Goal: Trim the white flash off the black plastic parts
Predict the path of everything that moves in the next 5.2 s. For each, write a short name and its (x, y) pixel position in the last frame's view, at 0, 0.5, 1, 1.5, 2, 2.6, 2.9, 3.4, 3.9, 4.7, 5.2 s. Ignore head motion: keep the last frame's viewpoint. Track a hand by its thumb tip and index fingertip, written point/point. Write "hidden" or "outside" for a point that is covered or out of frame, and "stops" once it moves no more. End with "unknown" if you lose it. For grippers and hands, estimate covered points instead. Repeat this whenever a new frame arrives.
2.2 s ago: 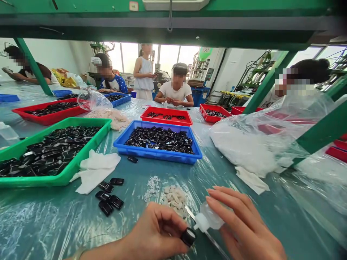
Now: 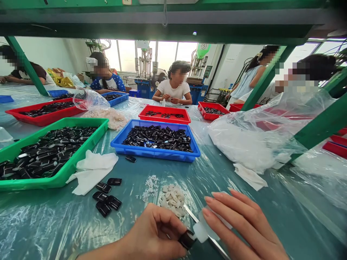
small translucent squeeze bottle: (209, 225) (209, 225) (209, 225) (208, 225) (208, 226) (208, 225) (208, 223) (211, 188) (208, 189) stops
black plastic shell: (188, 240) (187, 239) (188, 240) (188, 240) (188, 242) (188, 240) (187, 239) (180, 217) (175, 208) (172, 203) (173, 205)
left hand: outside/(193, 243) (190, 259)/(193, 244) outside/(192, 245) outside/(192, 244) outside/(191, 246) outside/(191, 245) outside/(193, 246) (186, 233)/(183, 218) (182, 221)/(178, 209) (176, 207)/(176, 200) (173, 198)/(173, 200)
right hand: (220, 239)/(202, 216) (222, 241)/(203, 216) (219, 237)/(201, 214) (221, 232)/(201, 213) (221, 234)/(200, 213) (218, 232)/(200, 213) (217, 223)/(201, 210) (203, 190)/(205, 184) (207, 190)/(216, 170) (189, 222)/(182, 234) (190, 222)/(184, 226)

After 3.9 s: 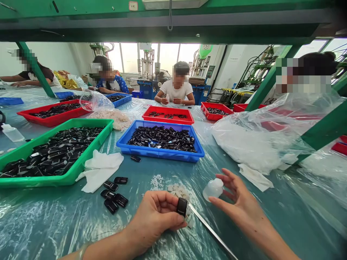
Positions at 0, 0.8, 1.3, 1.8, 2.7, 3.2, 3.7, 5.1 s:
black plastic shell: (182, 207) (179, 201) (179, 203) (186, 215) (190, 228) (190, 229) (189, 231) (167, 182)
off-white oval plastic insert: hidden hidden hidden (198, 211) (193, 219) (191, 220) (191, 221) hidden
left hand: (189, 219)/(184, 208) (182, 205)/(181, 199) (180, 197)/(179, 199) (193, 226)/(188, 214) (197, 243)/(192, 228) (194, 244)/(193, 234) (193, 247)/(196, 239) (172, 184)/(168, 180)
right hand: (212, 190)/(221, 170) (195, 220)/(188, 232) (196, 221)/(190, 224) (202, 214)/(198, 214) (199, 226)/(188, 221) (197, 226)/(185, 225) (196, 226)/(183, 227) (184, 230)/(175, 236)

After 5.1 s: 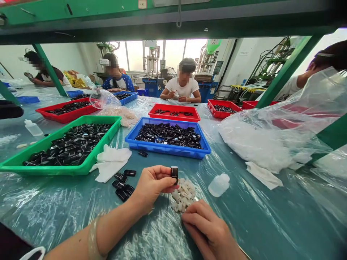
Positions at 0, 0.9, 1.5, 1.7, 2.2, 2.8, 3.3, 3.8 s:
black plastic shell: (174, 175) (163, 166) (167, 170) (168, 172) (184, 198) (193, 209) (190, 204) (189, 204)
left hand: (179, 176)/(175, 173) (164, 162)/(165, 164) (168, 166)/(168, 169) (171, 168)/(170, 170) (188, 198)/(186, 194) (195, 221)/(194, 213) (192, 214)/(193, 207) (191, 211)/(196, 211)
right hand: (190, 219)/(182, 224) (155, 190)/(156, 182) (159, 192)/(157, 191) (171, 199)/(166, 207) (195, 198)/(192, 201) (198, 205)/(194, 201) (196, 206)/(191, 194) (197, 208)/(189, 196)

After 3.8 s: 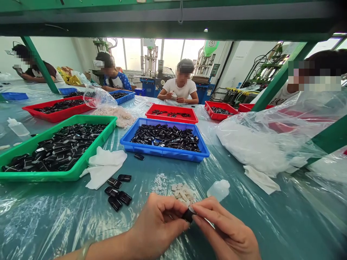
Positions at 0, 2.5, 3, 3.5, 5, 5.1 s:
black plastic shell: (188, 215) (111, 138) hidden hidden hidden hidden
black plastic shell: (124, 198) (124, 198) (124, 198) (128, 195) (182, 211) (181, 213)
left hand: (190, 223)/(196, 222) (103, 132)/(113, 131) (121, 158)/(121, 152) (134, 200)/(131, 194) (187, 220)/(184, 214) (186, 219)/(185, 214)

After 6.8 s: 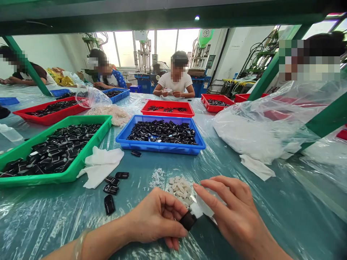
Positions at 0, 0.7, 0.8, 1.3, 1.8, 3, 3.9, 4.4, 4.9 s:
right hand: (218, 193)/(194, 188) (216, 195)/(196, 191) (216, 195)/(196, 192) (215, 197)/(196, 193) (212, 202)/(196, 192) (215, 195)/(197, 193) (215, 195)/(196, 193) (219, 193)/(197, 191) (217, 198)/(198, 196)

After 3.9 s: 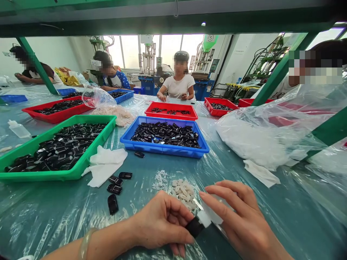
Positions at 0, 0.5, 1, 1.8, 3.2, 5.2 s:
small translucent squeeze bottle: (212, 212) (213, 210) (214, 214) (214, 213) (220, 181) (189, 176)
black plastic shell: (195, 227) (195, 229) (195, 227) (194, 225) (132, 143) hidden
left hand: (199, 243)/(199, 232) (200, 245)/(198, 234) (198, 243)/(198, 232) (199, 242)/(198, 231) (137, 147)/(133, 146) unknown
right hand: (220, 200)/(201, 197) (224, 198)/(202, 194) (222, 202)/(202, 199) (223, 199)/(203, 198) (204, 185)/(206, 178) unknown

